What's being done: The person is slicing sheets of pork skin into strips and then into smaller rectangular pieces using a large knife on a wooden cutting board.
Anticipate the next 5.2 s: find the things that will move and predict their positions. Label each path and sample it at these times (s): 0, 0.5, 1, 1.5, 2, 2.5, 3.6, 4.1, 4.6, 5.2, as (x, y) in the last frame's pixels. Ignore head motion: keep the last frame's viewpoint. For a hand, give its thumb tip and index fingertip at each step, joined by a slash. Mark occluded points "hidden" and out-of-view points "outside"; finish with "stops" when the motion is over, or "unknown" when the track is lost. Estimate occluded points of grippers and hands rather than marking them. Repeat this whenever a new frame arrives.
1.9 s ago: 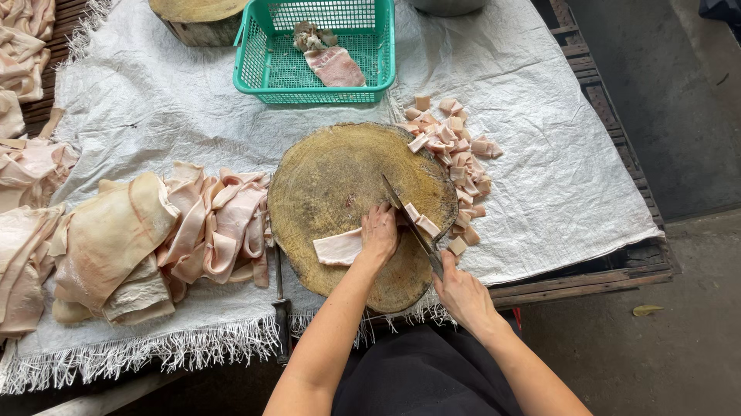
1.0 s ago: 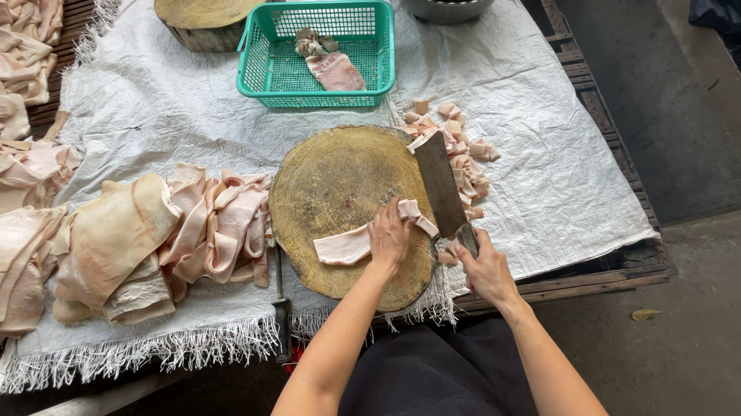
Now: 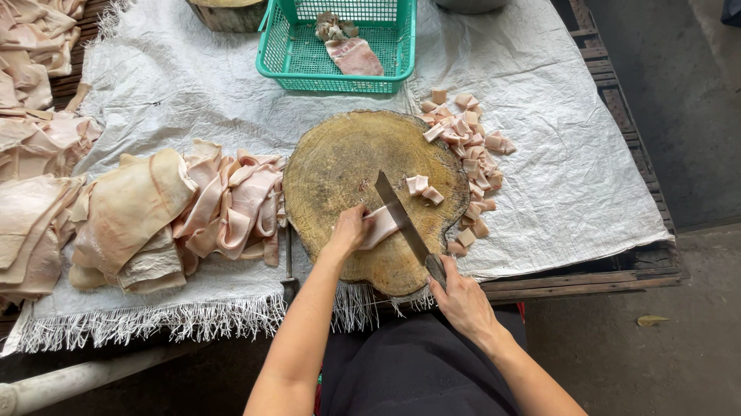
large cleaver knife: (405, 224) (408, 239) (391, 216) (390, 194) (447, 202) (419, 230) (445, 189) (412, 216) (416, 224) (399, 244)
wide pork skin strip: (375, 228) (371, 226) (370, 231) (370, 232) (364, 239) (365, 233) (370, 229) (364, 237) (380, 223) (372, 227)
left hand: (371, 218)/(368, 217) (370, 212)/(375, 203) (372, 215)/(376, 207) (365, 216)/(368, 205) (391, 220)/(402, 203) (395, 214)/(398, 201) (409, 215)/(403, 196) (353, 244)/(340, 240) (364, 211)/(366, 211) (364, 212)/(370, 207)
right hand: (430, 276)/(441, 255) (438, 293)/(449, 267) (421, 268)/(432, 242) (416, 239)/(422, 226) (460, 262)/(469, 249) (439, 283)/(454, 261) (454, 234)/(459, 229) (438, 268)/(444, 257) (440, 277)/(447, 265) (430, 299)/(440, 272)

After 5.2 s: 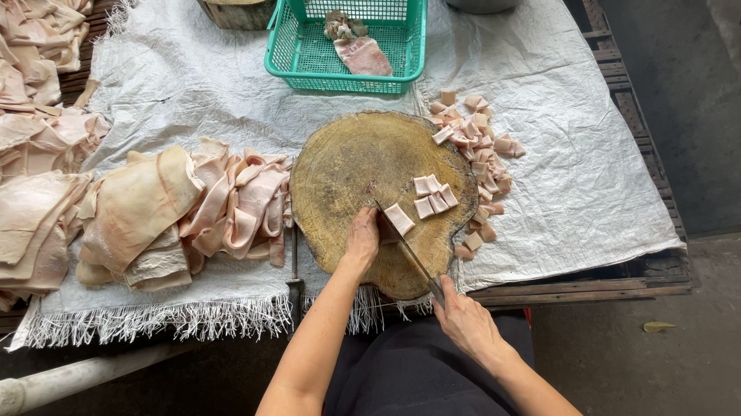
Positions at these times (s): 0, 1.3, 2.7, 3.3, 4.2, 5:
large cleaver knife: (405, 245) (386, 217) (418, 239) (394, 188) (410, 226) (407, 252)
wide pork skin strip: (377, 228) (380, 233) (371, 230) (369, 233) (362, 239) (382, 233)
left hand: (369, 212)/(375, 207) (371, 220)/(376, 213) (388, 217)/(392, 206) (396, 230)/(394, 210) (364, 240)/(352, 222) (373, 226)/(377, 215)
right hand: (436, 301)/(446, 275) (413, 267)/(423, 241) (443, 295)/(457, 272) (416, 236)/(427, 221) (438, 275)/(446, 259) (431, 311)/(443, 287)

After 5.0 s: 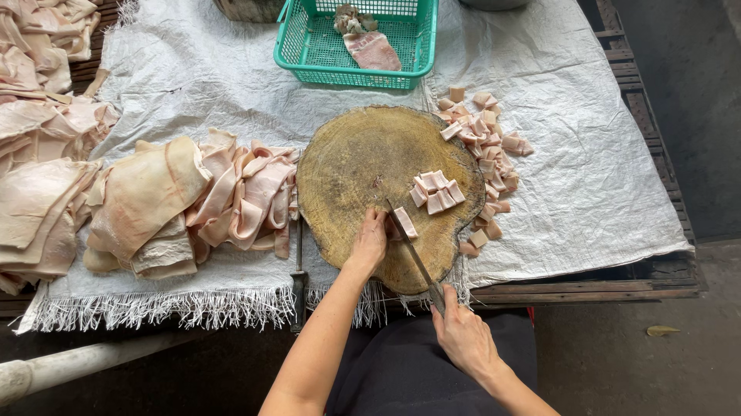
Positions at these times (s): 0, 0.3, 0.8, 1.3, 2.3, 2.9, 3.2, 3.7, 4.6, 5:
large cleaver knife: (412, 248) (401, 236) (383, 184) (412, 167) (437, 221) (439, 220) (417, 228) (401, 220) (426, 207) (420, 226)
wide pork skin strip: (388, 229) (387, 228) (387, 231) (387, 230) hidden (382, 251) (382, 251) (382, 251) (382, 252) (387, 232)
small rectangular pork skin piece: hidden (403, 221) (403, 221) (403, 221) (401, 212) (389, 206) (389, 204) (388, 205) (401, 212) hidden
left hand: (379, 222)/(383, 211) (384, 227)/(386, 212) (386, 234)/(388, 214) (393, 234)/(381, 215) (393, 223)/(390, 212) (380, 228)/(369, 212) (386, 215)/(381, 201) (375, 208)/(380, 199) (365, 249)/(392, 232) (389, 232)/(383, 224)
right hand: (435, 309)/(448, 285) (422, 294)/(436, 272) (406, 234)/(416, 220) (434, 227)/(445, 210) (456, 270)/(467, 246) (455, 272)/(467, 243) (447, 282)/(457, 260) (430, 271)/(439, 249) (451, 264)/(459, 244) (444, 275)/(453, 259)

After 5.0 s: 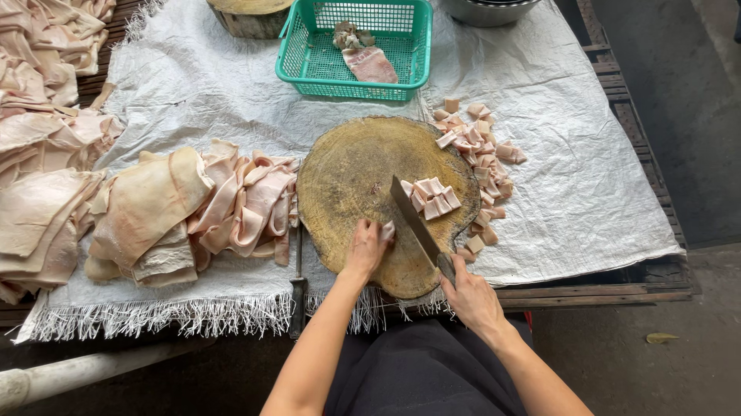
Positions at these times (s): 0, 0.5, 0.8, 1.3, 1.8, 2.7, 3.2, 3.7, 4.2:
large cleaver knife: (418, 226) (406, 237) (410, 244) (384, 204) (454, 179) (419, 193) (418, 193) (413, 187) (420, 193)
left hand: (387, 234)/(382, 227) (395, 236)/(388, 222) (383, 228)/(386, 220) (382, 231)/(388, 215) (414, 214)/(405, 193) (271, 210)/(268, 201) (259, 174)/(256, 165) (215, 146)/(220, 162) (258, 173)/(262, 192)
right hand: (442, 274)/(451, 259) (438, 291)/(449, 266) (438, 298)/(449, 272) (413, 254)/(421, 236) (463, 237)/(473, 225) (436, 242)/(450, 223) (435, 239)/(450, 221) (431, 235)/(445, 214) (439, 240)/(453, 221)

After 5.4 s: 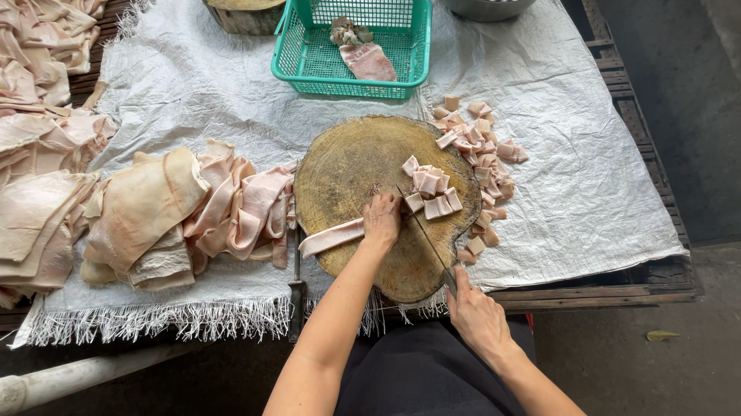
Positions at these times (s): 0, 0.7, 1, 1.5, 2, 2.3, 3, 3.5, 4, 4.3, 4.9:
large cleaver knife: (425, 235) (404, 184) (418, 192) (406, 233) (381, 191) (391, 197) (415, 218) (405, 222) (389, 187) (412, 215) (413, 241)
left hand: (393, 207)/(398, 199) (395, 212)/(400, 200) (393, 222)/(388, 199) (380, 213)/(385, 206) (379, 217)/(383, 208) (367, 218)/(373, 211) (382, 207)/(387, 204) (383, 208)/(387, 204) (379, 221)/(383, 210) (367, 225)/(366, 216) (381, 215)/(384, 209)
right hand: (448, 291)/(462, 265) (426, 233)/(437, 215) (440, 244)/(449, 230) (430, 289)/(444, 263) (406, 245)/(417, 220) (412, 246)/(424, 222) (439, 270)/(451, 249) (431, 274)/(443, 250) (414, 235)/(424, 219) (438, 263)/(448, 244) (439, 296)/(451, 273)

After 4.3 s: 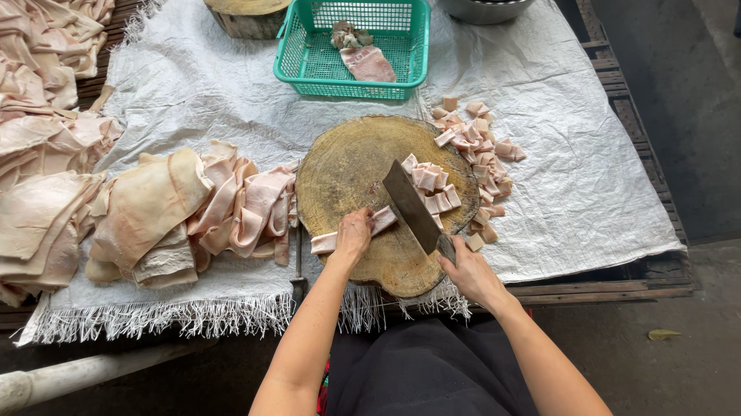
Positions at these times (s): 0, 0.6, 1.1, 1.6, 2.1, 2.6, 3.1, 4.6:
large cleaver knife: (415, 210) (416, 236) (403, 219) (400, 193) (420, 221) (413, 233) (391, 191) (381, 195)
long narrow pork skin strip: (354, 231) (366, 231) (363, 235) (366, 233) (379, 227) stops
left hand: (370, 222)/(370, 213) (385, 213)/(387, 207) (385, 212)/(389, 208) (374, 226)/(378, 210) (385, 217)/(390, 209) (385, 211)/(389, 207) (384, 220)/(389, 209) (381, 216)/(387, 213)
right hand: (440, 257)/(450, 239) (442, 290)/(453, 267) (426, 270)/(437, 245) (423, 240)/(434, 222) (443, 273)/(455, 250) (438, 290)/(449, 264) (415, 240)/(427, 221) (407, 243)/(417, 222)

